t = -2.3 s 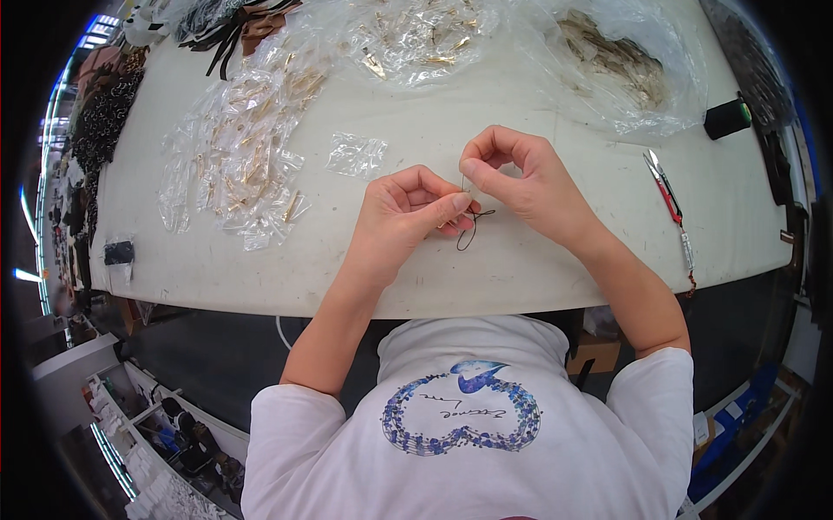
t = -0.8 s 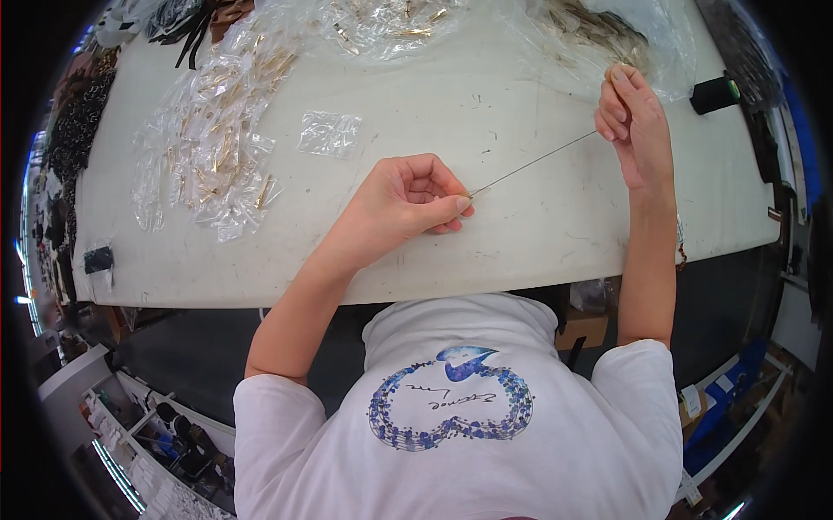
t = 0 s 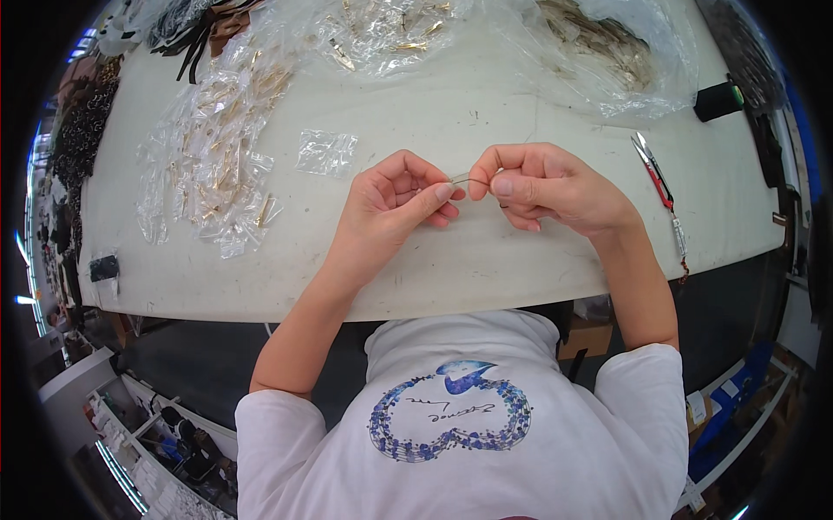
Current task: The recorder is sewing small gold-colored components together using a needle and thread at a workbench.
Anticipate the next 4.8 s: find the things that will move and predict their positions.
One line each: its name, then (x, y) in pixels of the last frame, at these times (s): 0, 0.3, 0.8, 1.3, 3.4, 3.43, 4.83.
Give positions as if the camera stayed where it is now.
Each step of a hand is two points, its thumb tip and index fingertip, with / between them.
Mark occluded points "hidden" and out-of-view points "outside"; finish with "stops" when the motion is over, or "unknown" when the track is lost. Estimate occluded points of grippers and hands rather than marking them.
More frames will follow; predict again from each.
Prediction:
black thread with needle: (471, 182) (475, 156) (472, 152) (479, 166) (505, 154) stops
red and black thread snips: (655, 175) (655, 175) (655, 175) (655, 175) (498, 218) (492, 220) (638, 177)
gold zipper pull: (449, 185) (446, 180) (453, 177) (451, 181) (435, 184) (436, 183) (425, 183)
small translucent pinkish strip: (458, 177) (456, 165) (456, 167) (455, 168) (442, 165) (443, 164) (392, 162)
left hand: (451, 189)/(448, 188) (445, 187)/(442, 186) (443, 178)/(446, 177) (451, 184)/(445, 188) (429, 197)/(430, 180) (430, 197)/(431, 180) (409, 186)/(399, 178)
right hand: (491, 181)/(480, 192) (491, 155)/(484, 169) (493, 144)/(476, 158) (507, 127)/(497, 139) (501, 222)/(497, 202) (489, 226)/(487, 208) (507, 197)/(510, 169)

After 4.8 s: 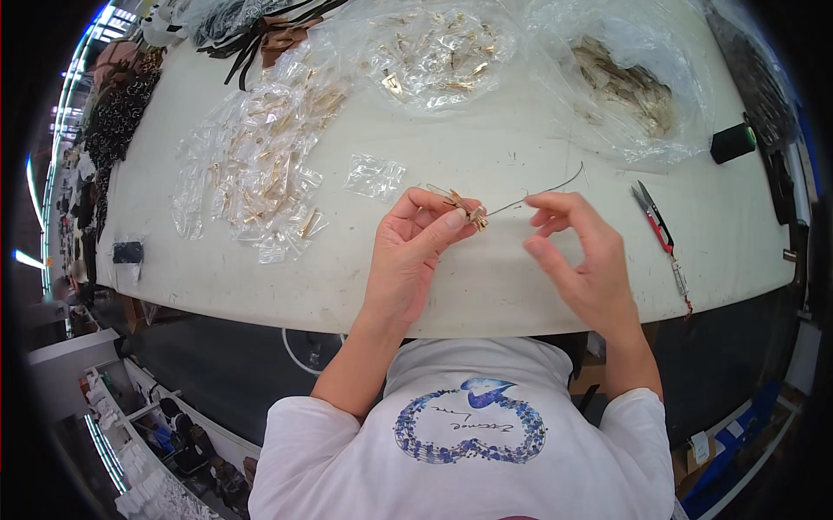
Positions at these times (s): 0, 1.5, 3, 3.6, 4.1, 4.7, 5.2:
gold zipper pull: (469, 213) (471, 159) (439, 121) hidden hidden hidden hidden
small clear plastic bag: (375, 175) (434, 168) (434, 125) hidden hidden hidden hidden
small clear plastic bag: hidden hidden hidden hidden (224, 154) (462, 206) (475, 171)
small translucent pinkish strip: (439, 191) hidden (419, 195) stops
left hand: (454, 215)/(446, 207) (435, 177)/(440, 164) (395, 157)/(393, 128) (291, 152)/(281, 144) (223, 149)/(221, 148) (442, 186)/(438, 177) (377, 178)/(380, 153)
right hand: (539, 232)/(544, 206) (497, 166)/(504, 151) (469, 121)/(466, 121) (492, 188)/(478, 178) (490, 189)/(478, 184) (485, 180)/(474, 169) (502, 156)/(493, 156)

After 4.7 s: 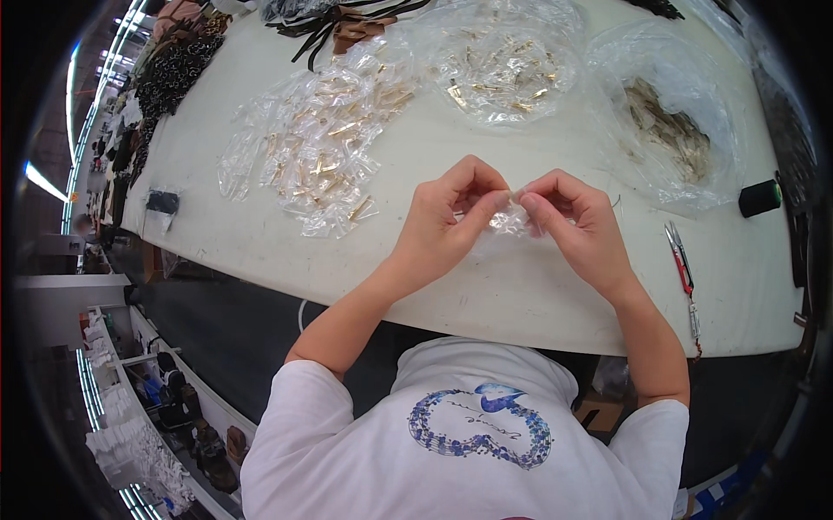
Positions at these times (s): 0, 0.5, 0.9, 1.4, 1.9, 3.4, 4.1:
small clear plastic bag: (510, 217) (527, 188) (530, 204) (524, 201) (522, 221) hidden (512, 213)
gold zipper pull: hidden (518, 182) hidden hidden hidden hidden (526, 201)
left hand: (495, 195)/(493, 187) (439, 177)/(446, 156) (517, 217)/(532, 169) (514, 214)/(526, 175) (510, 218)/(518, 210) (510, 216)/(512, 214) (499, 217)/(499, 216)
right hand: (535, 197)/(526, 186) (552, 179)/(544, 177) (540, 194)/(535, 197) (533, 190)/(530, 198) (530, 214)/(540, 219) (521, 222)/(533, 225) (511, 244)/(522, 242)

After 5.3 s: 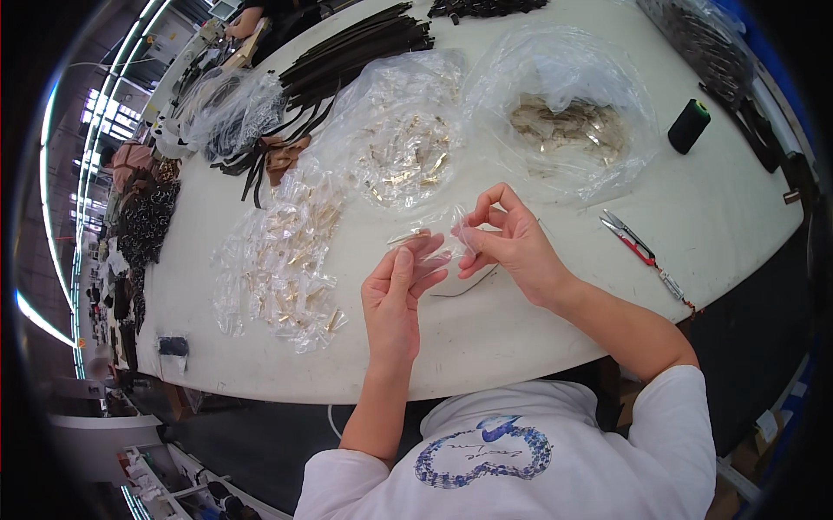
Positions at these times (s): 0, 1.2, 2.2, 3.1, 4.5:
small clear plastic bag: (440, 237) (438, 257) (463, 225) (465, 244) (427, 260)
gold zipper pull: (407, 237) (398, 247) (420, 227) (434, 237) (429, 253)
left hand: (404, 249)/(426, 233) (405, 251)/(417, 258) (402, 251)/(408, 240) (413, 256)/(421, 245) (432, 267)/(433, 259)
right hand: (473, 225)/(461, 225) (456, 254)/(438, 244) (468, 245)/(455, 237) (473, 243)/(455, 240) (450, 267)/(437, 253)

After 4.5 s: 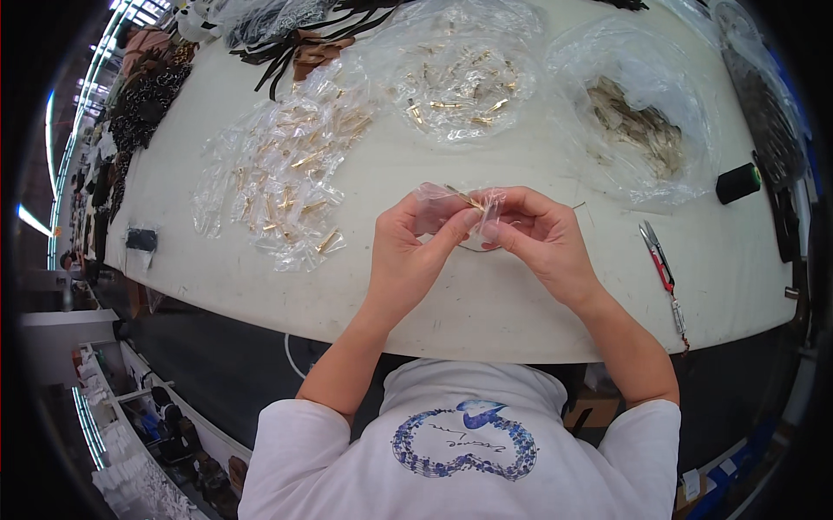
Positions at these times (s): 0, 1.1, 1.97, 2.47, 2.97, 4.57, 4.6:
small clear plastic bag: (456, 208) (398, 156) stops
gold zipper pull: (471, 201) (477, 243) (405, 220) (470, 215) (469, 221) (416, 220) (416, 220)
small translucent pinkish strip: hidden (433, 224) (443, 207) (467, 224) (469, 223) hidden hidden
tiny dark loop piece: hidden hidden (411, 201) (472, 196) (469, 202) (475, 230) (476, 230)
left hand: (470, 218)/(472, 209) (475, 255)/(470, 245) (402, 237)/(405, 240) (462, 236)/(461, 241) (457, 241)/(456, 246) (466, 234)/(473, 224) (465, 235)/(472, 224)
right hand: (491, 224)/(479, 204) (483, 235)/(481, 240) (458, 211)/(462, 209) (481, 238)/(484, 226) (486, 232)/(499, 230) (487, 247)/(495, 245) (489, 246)/(496, 242)

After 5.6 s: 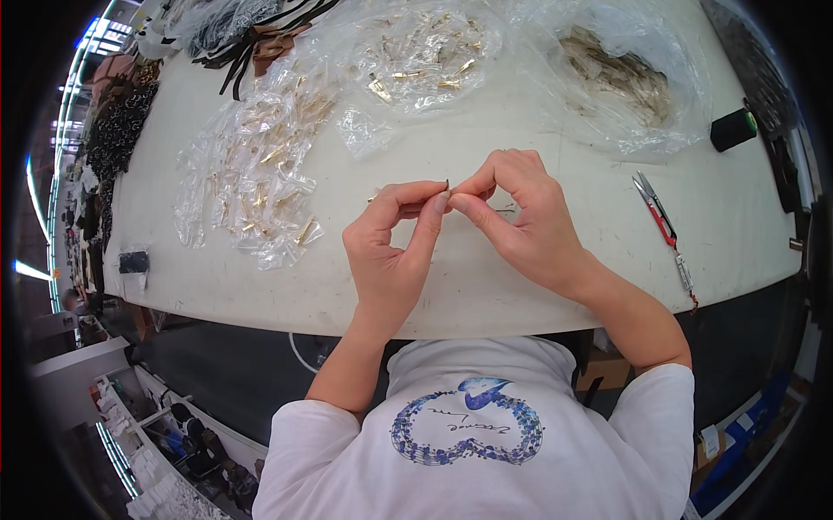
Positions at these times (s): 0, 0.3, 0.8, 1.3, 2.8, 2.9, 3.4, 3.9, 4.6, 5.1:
tiny dark loop piece: (448, 186) (454, 182) (448, 198) (456, 232) (447, 208) (449, 209) (453, 208) (459, 207) stops
left hand: (439, 202)/(439, 187) (447, 205)/(450, 185) (438, 202)/(438, 195) (445, 233)/(448, 233) (439, 215)/(441, 213) (441, 215)/(441, 213) (444, 216)/(448, 211) (451, 215)/(452, 207) stops
right hand: (464, 202)/(475, 205) (468, 190)/(464, 193) (477, 193)/(464, 189) (470, 230)/(462, 222) (470, 213)/(471, 209) (469, 211)/(471, 207) (470, 217)/(478, 212) (480, 209)/(488, 206) (477, 210)/(481, 204) (476, 210)/(480, 202)

